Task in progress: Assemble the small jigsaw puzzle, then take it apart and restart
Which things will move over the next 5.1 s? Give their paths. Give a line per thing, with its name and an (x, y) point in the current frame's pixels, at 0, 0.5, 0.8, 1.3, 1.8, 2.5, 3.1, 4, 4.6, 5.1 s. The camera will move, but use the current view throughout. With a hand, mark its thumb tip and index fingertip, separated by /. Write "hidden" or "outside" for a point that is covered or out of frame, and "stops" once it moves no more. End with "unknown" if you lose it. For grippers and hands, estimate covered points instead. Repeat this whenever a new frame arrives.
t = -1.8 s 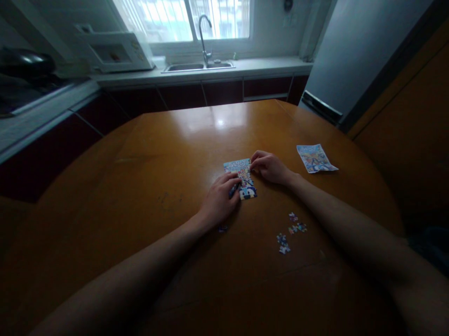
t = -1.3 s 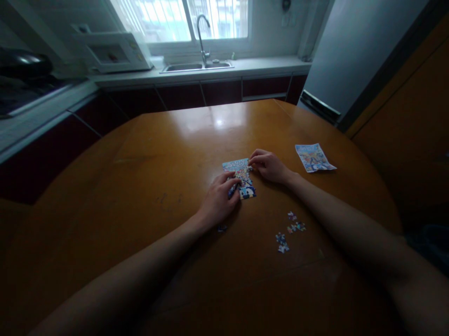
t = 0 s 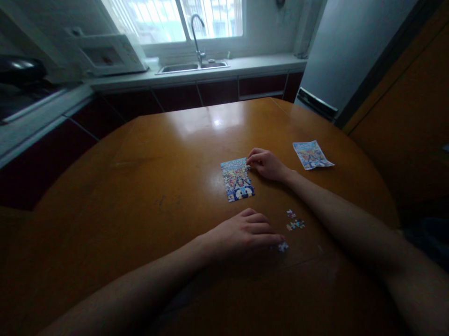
blue patterned jigsaw piece: hidden hidden (267, 245) (248, 207) (232, 177) (230, 175) (249, 168) stops
left hand: (271, 249)/(286, 243) (267, 247)/(282, 245) (266, 247)/(273, 246) (259, 220)/(260, 223) (231, 175)/(228, 176) (226, 174)/(229, 175) (240, 192)/(244, 181) stops
right hand: (252, 164)/(247, 168) (254, 162)/(248, 167) (255, 161)/(248, 167) (254, 160)/(248, 165) (237, 183)/(232, 181) (235, 182)/(232, 184) (252, 172)/(250, 174) (251, 173)/(250, 177) (257, 166)/(251, 172) (256, 165)/(252, 171)

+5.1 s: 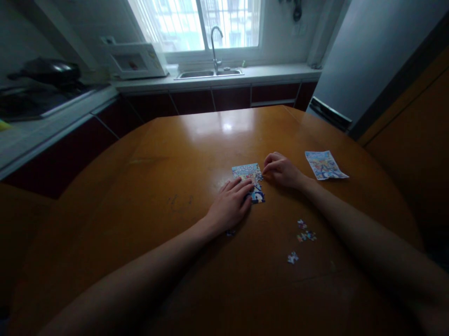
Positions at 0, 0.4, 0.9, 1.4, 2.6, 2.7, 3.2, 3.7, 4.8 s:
multicolored jigsaw piece: (302, 237) (302, 237) (302, 237) (302, 237) hidden hidden (281, 196) (264, 178) (260, 179)
right hand: (267, 171)/(263, 177) (267, 173)/(261, 180) (266, 173)/(261, 180) (268, 167)/(261, 172) (301, 238)/(302, 245) (300, 238)/(301, 244) (288, 202)/(280, 199) (263, 177)/(263, 175) (262, 183)/(260, 181)

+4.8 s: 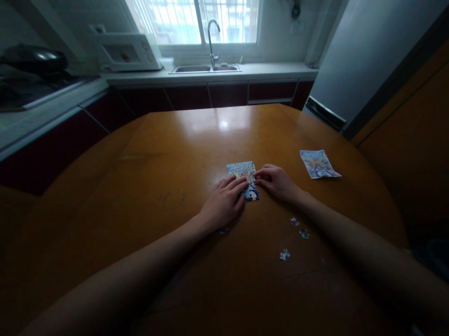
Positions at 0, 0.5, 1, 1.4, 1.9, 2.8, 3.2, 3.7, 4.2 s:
right hand: (256, 181)/(255, 179) (261, 179)/(255, 183) (263, 179)/(257, 183) (261, 179)/(254, 182) (260, 180)/(252, 180) (260, 179)/(254, 182) (261, 178)/(252, 178) (263, 176)/(256, 178) (264, 174)/(256, 175)

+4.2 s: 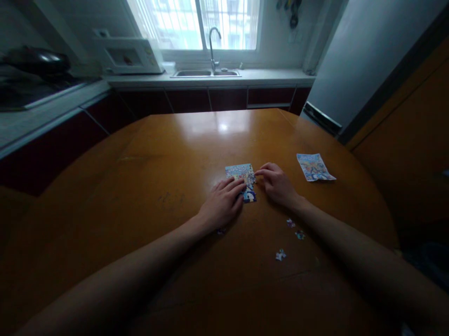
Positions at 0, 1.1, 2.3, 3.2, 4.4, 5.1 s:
greenish jigsaw piece: (300, 235) (300, 235) (300, 235) (299, 234) (274, 174) (256, 181)
right hand: (262, 177)/(254, 178) (265, 177)/(257, 179) (268, 173)/(261, 173) (301, 238)/(300, 234) (272, 177)/(272, 173) (257, 180)/(256, 180)

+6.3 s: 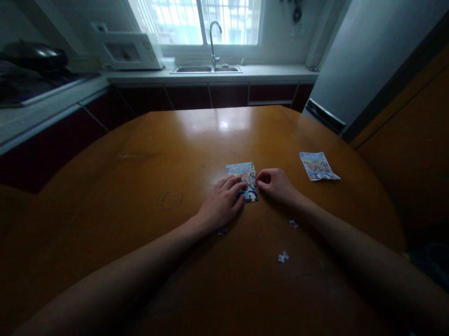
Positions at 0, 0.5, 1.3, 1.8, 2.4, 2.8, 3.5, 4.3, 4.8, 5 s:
left hand: (244, 196)/(247, 186) (243, 196)/(247, 186) (244, 196)/(248, 186) (244, 197)/(247, 186) (244, 196)/(247, 185) (243, 195)/(246, 185) (246, 199)/(253, 192) (242, 194)/(248, 188) (277, 251)/(279, 243) (281, 263)/(291, 252)
right hand: (258, 182)/(255, 184) (265, 173)/(261, 173) (265, 177)/(258, 182) (263, 180)/(257, 185) (260, 177)/(253, 178) (260, 178)/(252, 180) (261, 182)/(254, 187) (266, 176)/(258, 180) stops

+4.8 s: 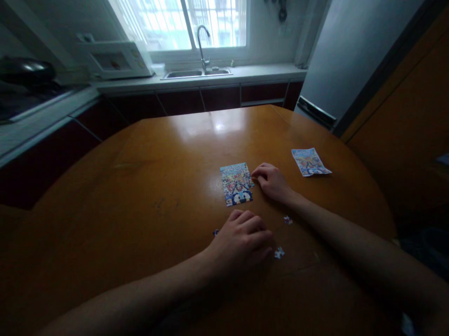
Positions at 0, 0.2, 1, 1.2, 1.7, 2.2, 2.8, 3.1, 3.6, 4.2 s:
pale blue jigsaw piece: (279, 253) (279, 253) hidden hidden hidden (239, 189) (241, 189) (242, 188) (252, 186) (253, 187)
left hand: (272, 248)/(274, 240) (277, 259)/(286, 248) (282, 278)/(288, 265) (278, 275)/(280, 267) (260, 227)/(273, 230) (237, 190)/(234, 189) (241, 192)/(239, 187) (241, 193)/(239, 188) (240, 200)/(249, 195) (241, 203)/(249, 195)
right hand: (256, 176)/(251, 179) (256, 175)/(251, 178) (261, 174)/(251, 176) (260, 174)/(252, 176) (261, 174)/(253, 175) (244, 192)/(243, 190) (244, 189)/(244, 188) (244, 187)/(245, 186) (253, 185)/(254, 185) (252, 183)/(255, 183)

